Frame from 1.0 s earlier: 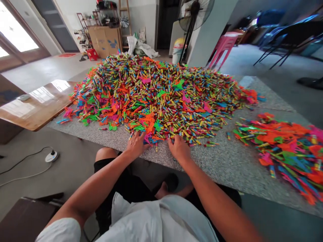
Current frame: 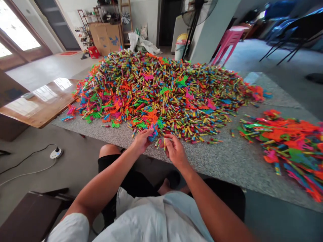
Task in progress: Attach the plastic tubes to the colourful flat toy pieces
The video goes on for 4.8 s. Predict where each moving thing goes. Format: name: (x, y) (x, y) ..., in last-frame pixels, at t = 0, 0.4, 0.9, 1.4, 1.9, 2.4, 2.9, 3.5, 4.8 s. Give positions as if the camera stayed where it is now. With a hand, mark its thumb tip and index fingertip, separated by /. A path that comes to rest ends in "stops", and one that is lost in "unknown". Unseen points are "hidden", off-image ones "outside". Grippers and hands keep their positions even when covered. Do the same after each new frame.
blue and pink flat toy piece: (153, 133) (157, 134) (158, 134) (160, 136) (245, 136) hidden hidden hidden hidden
yellow patterned plastic tube: (167, 136) (166, 138) (167, 139) (168, 145) (253, 146) hidden hidden hidden hidden
blue flat toy piece with orange part: hidden hidden hidden hidden (154, 132) (154, 132) (152, 131) (157, 133) (162, 135)
foil-wrapped plastic tube: hidden hidden hidden hidden hidden hidden hidden (171, 132) (172, 139)
left hand: (155, 129)/(151, 132) (162, 132)/(154, 134) (163, 132)/(155, 135) (165, 135)/(159, 139) (152, 130)/(148, 127) (148, 131)/(147, 125) (154, 133)/(151, 132) (159, 137)/(156, 134) (164, 137)/(163, 138)
right hand: (165, 138)/(165, 137) (165, 139)/(164, 138) (166, 140)/(166, 137) (167, 147)/(165, 143) (251, 145)/(245, 146) (198, 141)/(196, 140) (175, 136)/(176, 136) (173, 133)/(174, 132) (172, 136)/(172, 137)

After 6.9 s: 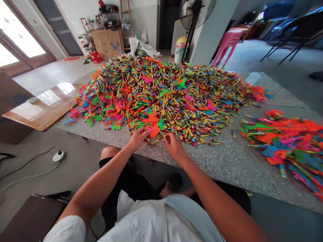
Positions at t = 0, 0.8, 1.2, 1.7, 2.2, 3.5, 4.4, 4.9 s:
orange and pink flat toy piece: (153, 132) (157, 133) (159, 132) (162, 135) (163, 137) hidden hidden hidden
red patterned plastic tube: (166, 137) (174, 136) (169, 137) (169, 140) (170, 141) hidden hidden hidden
orange and green flat toy piece: hidden hidden hidden hidden hidden hidden (155, 135) (160, 139)
left hand: (152, 131)/(149, 132) (161, 136)/(158, 136) (163, 137)/(160, 137) (165, 138)/(161, 139) (165, 140)/(163, 141) (136, 127)/(136, 120) (158, 128)/(152, 131) (164, 134)/(160, 132)
right hand: (164, 140)/(163, 137) (173, 135)/(173, 136) (171, 137)/(170, 136) (170, 137)/(170, 139) (171, 137)/(171, 140) (227, 137)/(225, 137) (174, 142)/(174, 140) (177, 139)/(174, 137)

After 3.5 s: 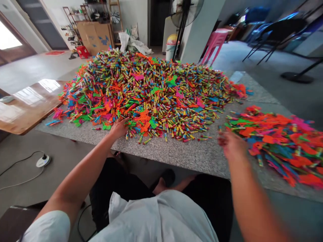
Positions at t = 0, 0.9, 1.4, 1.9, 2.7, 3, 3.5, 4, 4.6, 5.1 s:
orange and green flat toy piece: hidden (145, 134) (151, 138) (153, 139) hidden hidden hidden hidden hidden hidden
green flat toy piece: hidden (130, 127) (130, 127) (130, 127) (130, 127) (130, 127) (130, 124) (132, 124) (144, 128) (153, 133)
foil-wrapped plastic tube: hidden hidden hidden hidden hidden hidden hidden (190, 137) (160, 136) (162, 138)
left hand: (127, 126)/(127, 119) (148, 127)/(143, 130) (154, 132)/(151, 131) (156, 134)/(150, 133) (129, 129)/(125, 122) (131, 131)/(129, 126) (128, 130)/(129, 123) (133, 129)/(128, 122) (144, 130)/(142, 133) (153, 136)/(150, 140)
right hand: (214, 132)/(212, 132) (164, 140)/(164, 138) (167, 137)/(165, 135) (164, 141)/(161, 137) (294, 134)/(279, 131) unknown

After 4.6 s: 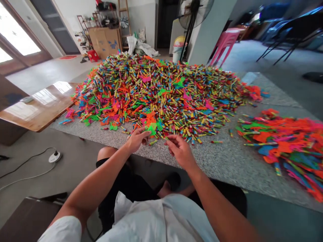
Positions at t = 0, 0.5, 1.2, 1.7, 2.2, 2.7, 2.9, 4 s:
green flat toy piece: (152, 129) (160, 135) (167, 144) outside hidden hidden hidden hidden
foil-wrapped plastic tube: (167, 138) (169, 140) (174, 147) outside hidden hidden hidden hidden
orange flat toy piece: hidden hidden hidden hidden hidden (151, 127) (151, 124) (164, 129)
left hand: (151, 131)/(149, 134) (161, 138)/(157, 142) (167, 146)/(162, 150) unknown
right hand: (167, 141)/(167, 140) (169, 141)/(167, 140) (176, 145)/(175, 147) outside unknown

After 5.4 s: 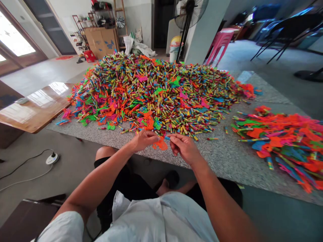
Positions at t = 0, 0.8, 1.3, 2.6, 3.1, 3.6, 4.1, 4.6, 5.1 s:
orange flat toy piece: (160, 143) (228, 137) hidden hidden hidden hidden hidden hidden hidden
blue-tipped plastic tube: (169, 138) (240, 144) hidden hidden hidden hidden hidden hidden hidden
orange and blue flat toy piece: hidden hidden hidden (151, 124) (157, 127) (154, 128) (158, 140) (157, 143) (171, 145)
yellow-green patterned plastic tube: hidden hidden hidden (162, 133) (163, 135) (168, 130) (164, 133) (164, 137) (181, 142)
left hand: (160, 138)/(155, 144) (156, 136)/(154, 134) (146, 131)/(144, 126) (155, 125)/(152, 127) (161, 124)/(154, 127) (160, 129)/(155, 131) (159, 137)/(159, 139) (159, 141)/(158, 142) (161, 140)/(161, 139)
right hand: (170, 138)/(166, 137) (245, 141)/(241, 146) unknown

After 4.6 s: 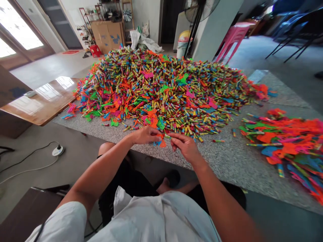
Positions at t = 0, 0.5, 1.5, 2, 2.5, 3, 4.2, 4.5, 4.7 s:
orange and blue flat toy piece: (160, 142) (174, 145) hidden hidden hidden hidden hidden hidden hidden
yellow-green patterned plastic tube: (168, 136) (185, 142) hidden hidden hidden hidden hidden hidden hidden
left hand: (163, 140)/(162, 141) (165, 139)/(164, 138) (149, 131)/(150, 128) (155, 131)/(153, 124) (159, 129)/(158, 128) (161, 128)/(158, 128) (147, 137)/(148, 133) (146, 132)/(151, 128) (148, 132)/(152, 128)
right hand: (172, 139)/(167, 135) (190, 143)/(185, 141) (181, 137)/(179, 136) (166, 130)/(165, 130) (170, 131)/(172, 131) (169, 131)/(169, 132) unknown

